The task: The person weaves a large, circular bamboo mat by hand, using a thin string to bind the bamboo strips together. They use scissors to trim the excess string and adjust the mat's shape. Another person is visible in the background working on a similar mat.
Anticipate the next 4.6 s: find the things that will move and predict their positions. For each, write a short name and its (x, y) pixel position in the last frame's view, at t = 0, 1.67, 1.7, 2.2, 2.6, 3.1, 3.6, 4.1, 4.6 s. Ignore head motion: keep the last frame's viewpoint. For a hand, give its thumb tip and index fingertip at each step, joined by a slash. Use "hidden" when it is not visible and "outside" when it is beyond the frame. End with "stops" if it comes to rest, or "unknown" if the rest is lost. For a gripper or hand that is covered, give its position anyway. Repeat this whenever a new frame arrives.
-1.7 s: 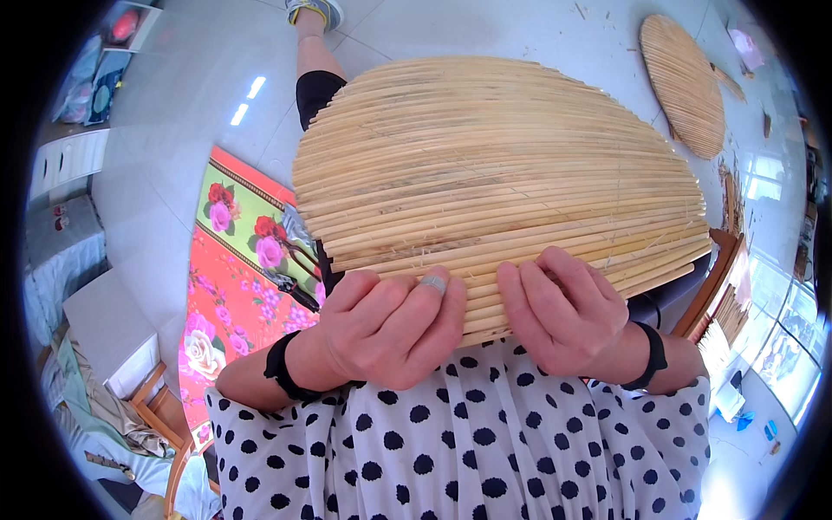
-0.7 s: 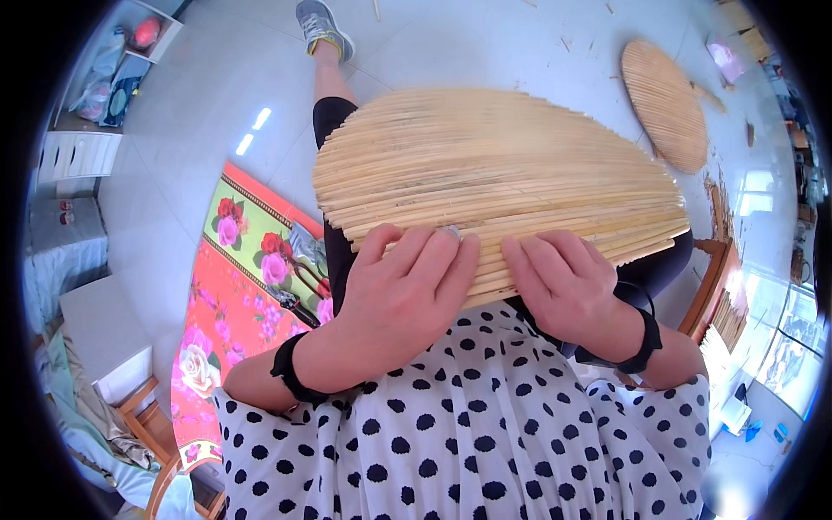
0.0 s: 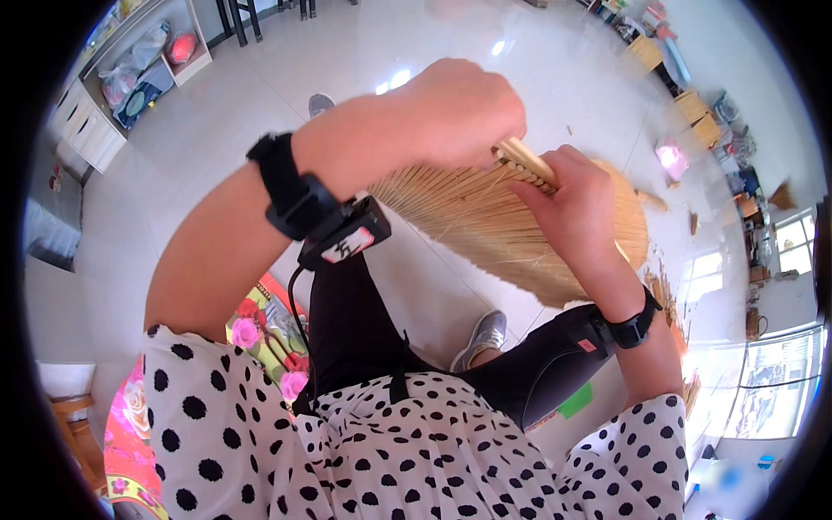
large round bamboo mat: (501, 214) (490, 211) (489, 213) (479, 202) (472, 198) (471, 199) (480, 196) stops
needle with thin string: hidden hidden hidden hidden (419, 228) (425, 219) (433, 221) (430, 238) (449, 153)
left hand: (478, 153)/(481, 140) (467, 149)/(466, 132) (466, 148)/(466, 132) (416, 169)/(417, 157) (411, 230)/(409, 225) (427, 220)/(419, 216) (432, 223)/(428, 220) (425, 249)/(429, 245) (447, 169)/(449, 152)
right hand: (516, 186)/(536, 174) (494, 166)/(511, 159) (493, 165)/(510, 159) (489, 142)/(507, 141) (486, 133)/(502, 132) (477, 135)/(497, 135) (483, 138)/(503, 140) (494, 130)/(511, 132) (486, 129)/(504, 130)

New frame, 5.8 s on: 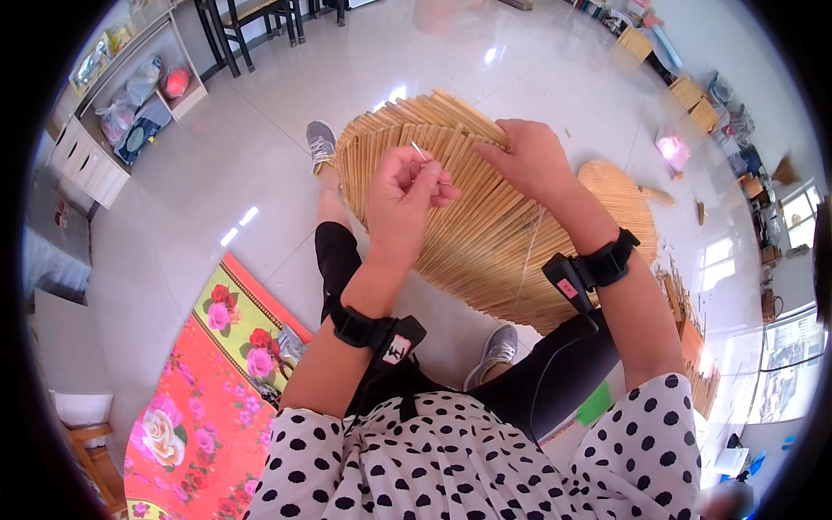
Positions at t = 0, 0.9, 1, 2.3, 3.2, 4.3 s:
needle with thin string: (421, 153) (480, 144) (479, 146) (494, 155) (473, 174) hidden
left hand: (437, 165)/(435, 159) (483, 155)/(485, 162) (485, 157)/(487, 164) (496, 161)/(495, 160) (464, 188)/(466, 181) unknown
right hand: (479, 147)/(496, 146) (490, 143)/(497, 142) (491, 145)/(497, 144) (492, 144)/(503, 147) (497, 154)/(514, 153) (496, 163)/(507, 154)

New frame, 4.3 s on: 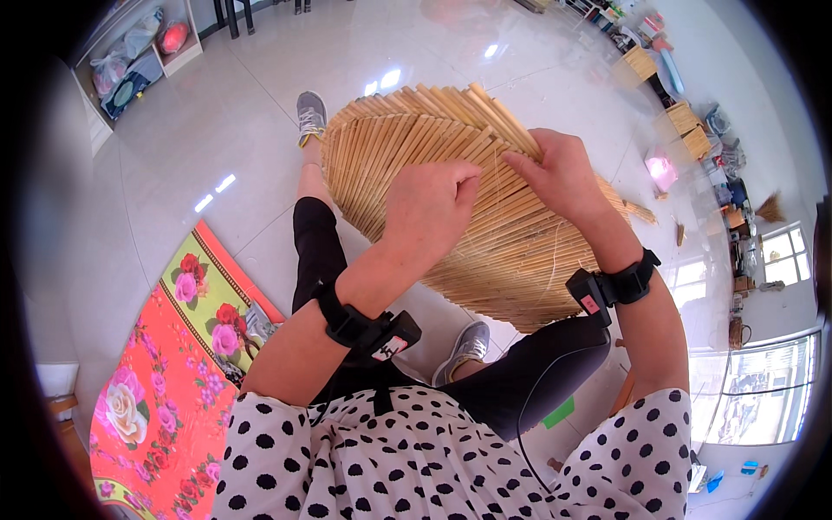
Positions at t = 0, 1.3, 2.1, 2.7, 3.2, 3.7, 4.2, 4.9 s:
large round bamboo mat: (474, 208) (470, 220) (440, 217) (425, 255) (414, 268) (409, 270) (417, 261) (418, 262)
needle with thin string: hidden (471, 182) (437, 240) hidden hidden hidden hidden hidden
right hand: (507, 156)/(517, 149) (494, 176)/(514, 172) (470, 230)/(484, 221) (453, 318)/(448, 277) (445, 329)/(441, 316) (440, 336)/(438, 321) (449, 321)/(450, 303) (450, 324)/(449, 302)

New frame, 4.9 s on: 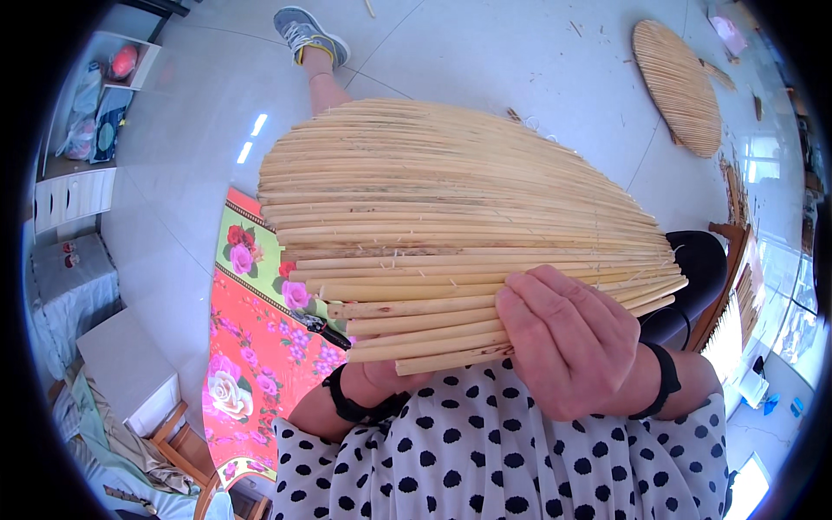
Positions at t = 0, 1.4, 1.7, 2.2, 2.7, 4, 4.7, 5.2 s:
large round bamboo mat: (464, 230) (466, 231) (461, 221) (467, 97) (483, 69) (481, 59) (437, 77) (422, 60)
needle with thin string: hidden hidden hidden (493, 135) (472, 70) (468, 67) (436, 63) (436, 63)
red-handled pliers: (328, 299) (328, 299) (328, 299) (328, 299) (328, 299) (328, 299) (328, 299) (308, 277)
left hand: (443, 344)/(447, 311) (444, 340)/(458, 316) (448, 324)/(462, 296) (485, 148)/(490, 136) (476, 88)/(478, 105) (476, 90)/(492, 102) (274, 251)/(274, 250) (350, 283)/(343, 284)
right hand: (522, 323)/(519, 295) (519, 330)/(517, 301) (527, 307)/(524, 278) (531, 122)/(559, 101) (514, 52)/(557, 30) (497, 16)/(547, 9) outside outside

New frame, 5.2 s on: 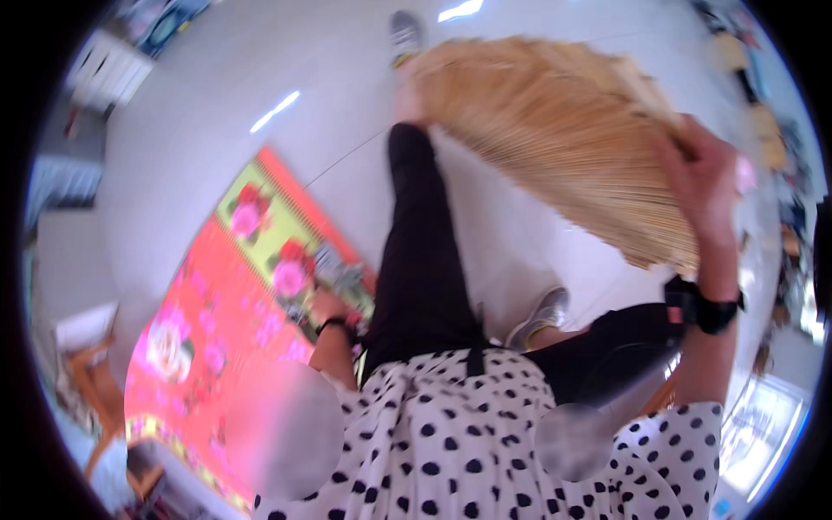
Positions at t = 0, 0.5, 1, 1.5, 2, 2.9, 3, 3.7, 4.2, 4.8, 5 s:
large round bamboo mat: (572, 136) (613, 160) (622, 169) (622, 165) (622, 166) (623, 169) (623, 170) (623, 163) (631, 152) (589, 154) (567, 155)
needle with thin string: (633, 165) (633, 165) (633, 165) (641, 157) (641, 157) (634, 157) (634, 156) (648, 142) (613, 177) hidden hidden
red-handled pliers: (350, 259) (385, 188) (600, 214) (621, 208) (635, 210) (654, 211) (654, 212) (691, 202) (589, 230) (341, 231) (300, 279)
left hand: (346, 284)/(337, 283) (370, 189)/(382, 181) (567, 210)/(557, 211) (569, 192)/(562, 202) (571, 185)/(560, 201) (558, 179)/(555, 195) (559, 180)/(556, 195) (577, 178)/(570, 194) (506, 242)/(514, 248) (345, 219)/(346, 226) (299, 281)/(290, 280)
right hand: (669, 142)/(679, 139) (642, 137)/(664, 151) (637, 150)/(659, 158) (635, 146)/(657, 152) (634, 145)/(654, 149) (633, 144)/(655, 149) (634, 144)/(655, 148) (637, 131)/(657, 137) (653, 113)/(669, 122) (660, 114)/(672, 114) (646, 106)/(655, 104)

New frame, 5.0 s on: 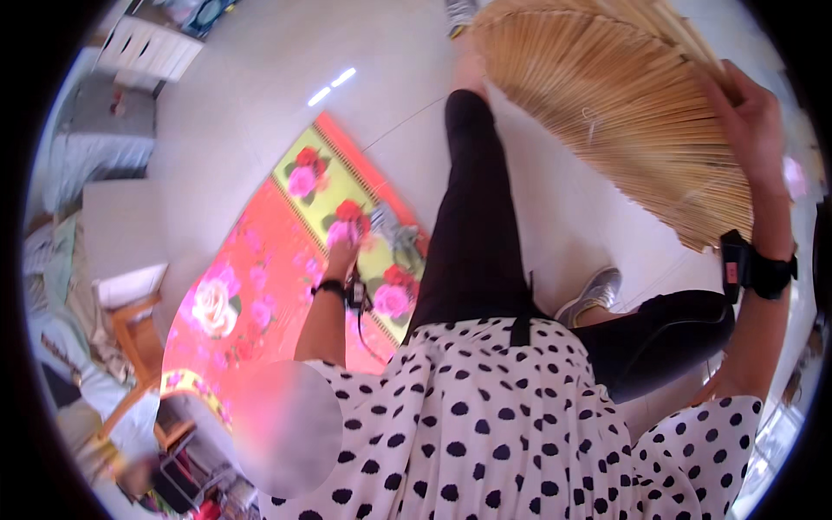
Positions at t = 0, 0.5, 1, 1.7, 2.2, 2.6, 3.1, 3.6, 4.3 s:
large round bamboo mat: (627, 114) (660, 116) (667, 127) (671, 130) (676, 130) (673, 123) (687, 149) (693, 161) (700, 151)
needle with thin string: hidden hidden hidden (577, 147) (575, 131) hidden hidden hidden (647, 63)
red-handled pliers: (360, 237) (376, 240) (424, 250) (424, 250) hidden hidden hidden hidden hidden
left hand: (359, 240)/(350, 238) (426, 156)/(418, 149) (574, 158)/(591, 175) (574, 139)/(583, 148) (561, 113)/(579, 125) (589, 155)/(596, 143) (577, 21)/(570, 15) (637, 66)/(604, 41) (661, 67)/(660, 61)
right hand: (697, 68)/(706, 70) (701, 91)/(716, 100) (695, 111)/(720, 129) (695, 113)/(720, 130) (701, 106)/(721, 120) (690, 105)/(700, 112) (642, 59)/(652, 59) (680, 73)/(686, 71) (724, 104)/(730, 109)

